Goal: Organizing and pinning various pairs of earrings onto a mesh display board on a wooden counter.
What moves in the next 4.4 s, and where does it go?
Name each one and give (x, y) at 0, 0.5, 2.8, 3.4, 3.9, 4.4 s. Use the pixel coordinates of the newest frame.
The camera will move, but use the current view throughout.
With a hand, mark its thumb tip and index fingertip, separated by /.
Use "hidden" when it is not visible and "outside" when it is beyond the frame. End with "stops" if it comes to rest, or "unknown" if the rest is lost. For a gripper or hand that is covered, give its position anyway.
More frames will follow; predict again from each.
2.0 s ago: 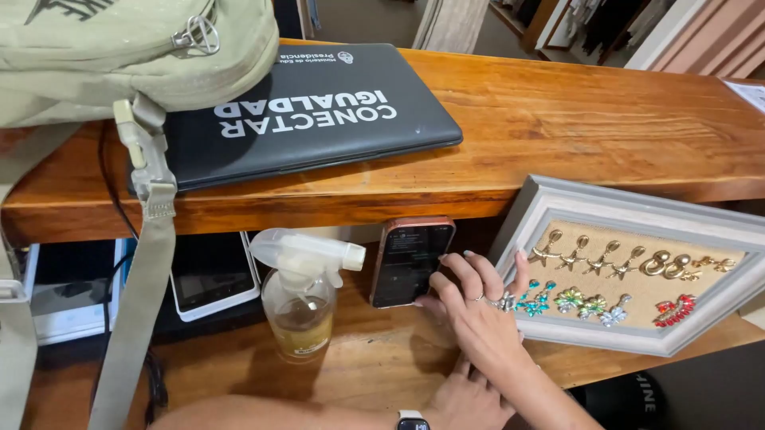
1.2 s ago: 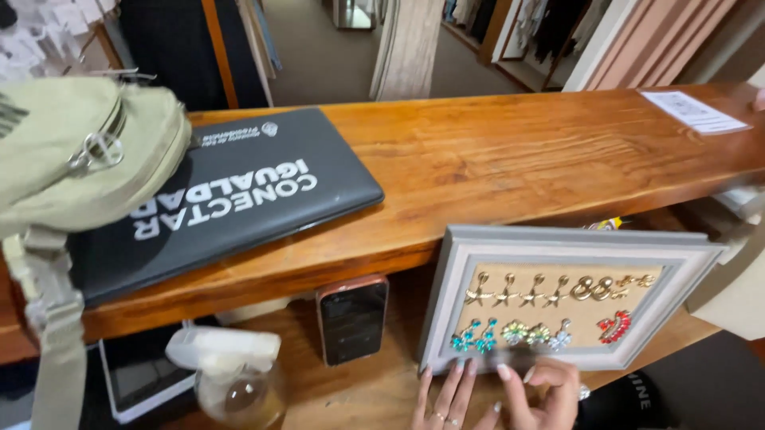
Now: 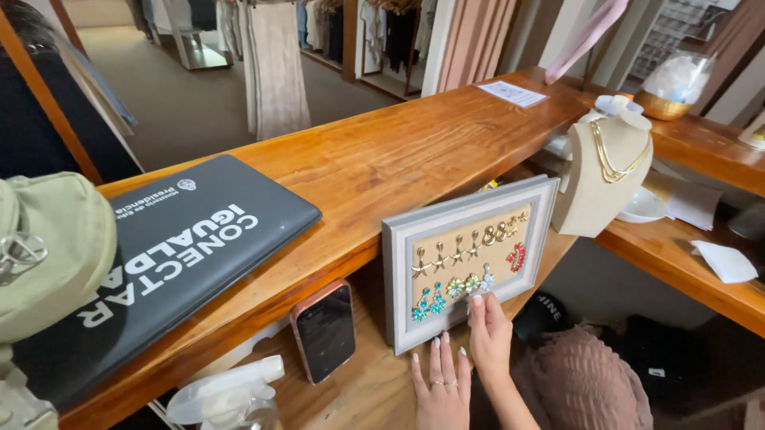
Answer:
right hand: (478, 298)/(475, 321) (481, 298)/(476, 322) (496, 275)/(499, 275) (529, 274)/(518, 271) (514, 281)/(512, 276) (497, 273)/(501, 271)

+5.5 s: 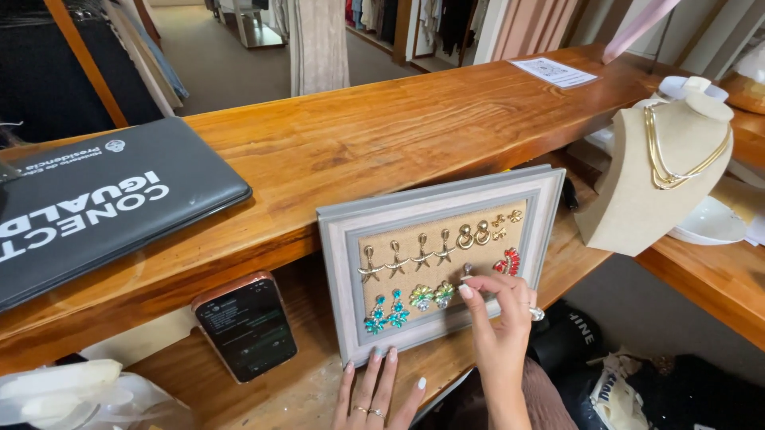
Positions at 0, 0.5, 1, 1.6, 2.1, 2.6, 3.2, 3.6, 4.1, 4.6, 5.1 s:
teal crystal drop earring: (398, 311) (398, 311) (398, 311) (398, 311) (398, 311) (398, 311) (401, 312) (405, 308) (405, 296) stops
right hand: (467, 288)/(468, 286) (441, 297)/(454, 288) (460, 292)/(464, 294) (425, 302)/(440, 288) (436, 303)/(443, 300) (427, 293)/(440, 283) (399, 307)/(408, 302) (406, 299)/(411, 296) (386, 306)/(402, 295) (386, 313)/(396, 308) (385, 299)/(392, 296)

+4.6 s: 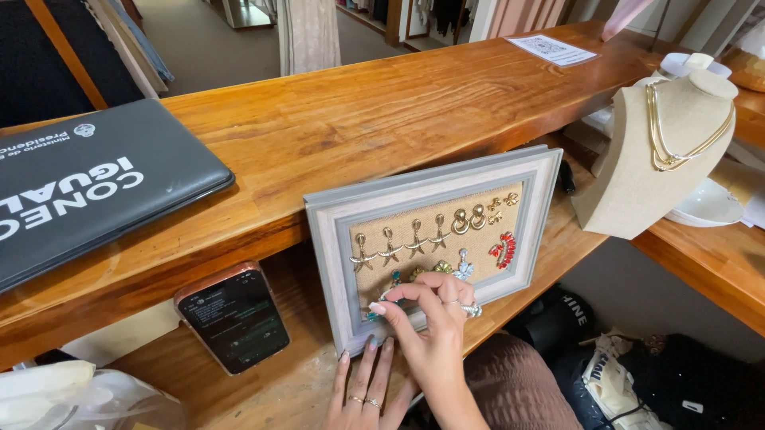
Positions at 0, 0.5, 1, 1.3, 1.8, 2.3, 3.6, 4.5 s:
teal crystal drop earring: (396, 281) (396, 281) (396, 281) (396, 281) (396, 305) (394, 289) hidden (394, 310)
right hand: (378, 304)/(388, 298) (377, 289)/(384, 286) (377, 281)/(405, 274) (391, 280)/(401, 274) (390, 292)/(400, 288) (373, 289)/(385, 283) (367, 294)/(385, 293) (392, 300)/(402, 298)

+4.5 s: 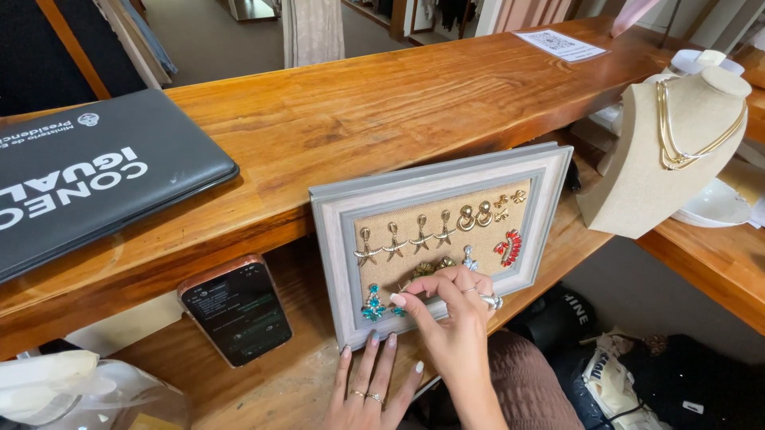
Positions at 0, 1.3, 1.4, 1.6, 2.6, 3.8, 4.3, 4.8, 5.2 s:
right hand: (397, 295)/(406, 293) (368, 302)/(378, 299) (368, 296)/(379, 295) (368, 291)/(393, 281) (386, 291)/(395, 290) (385, 290)/(400, 286) (365, 300)/(380, 291) (368, 309)/(375, 308) (367, 301)/(378, 304)

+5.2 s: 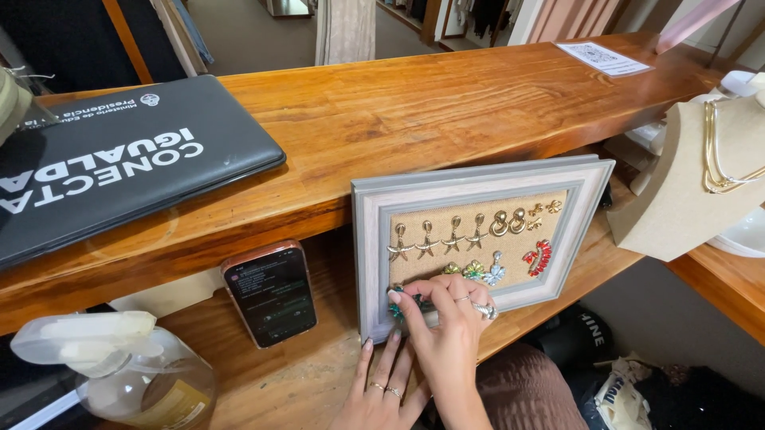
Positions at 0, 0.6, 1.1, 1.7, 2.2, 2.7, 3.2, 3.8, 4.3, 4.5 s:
green crystal cluster earring: (452, 270) (452, 270) (452, 270) (452, 270) (452, 272) (453, 274) (453, 289) (444, 285) stops
right hand: (396, 294)/(406, 299) (410, 287)/(434, 289) (419, 289)/(432, 281) (419, 293)/(425, 290) (422, 286)/(431, 283) (445, 276)/(460, 266) (450, 291)/(461, 290) (461, 274)/(482, 269) (466, 285)/(489, 279) (471, 288)/(492, 285)

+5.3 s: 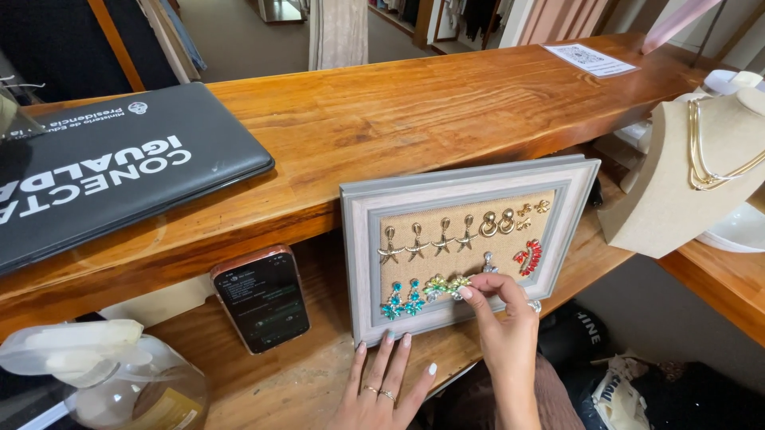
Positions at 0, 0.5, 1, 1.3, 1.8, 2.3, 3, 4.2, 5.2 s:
green crystal cluster earring: (459, 285) (456, 281) (459, 281) (459, 281) (459, 281) (459, 281) (458, 280) (463, 270) (460, 274)
right hand: (464, 289)/(471, 287) (464, 282)/(478, 274) (431, 298)/(445, 281) (438, 293)/(448, 286) (438, 274)/(453, 266) (443, 281)/(448, 272) (452, 285)/(466, 276) (465, 266)/(482, 262) (442, 277)/(454, 273)

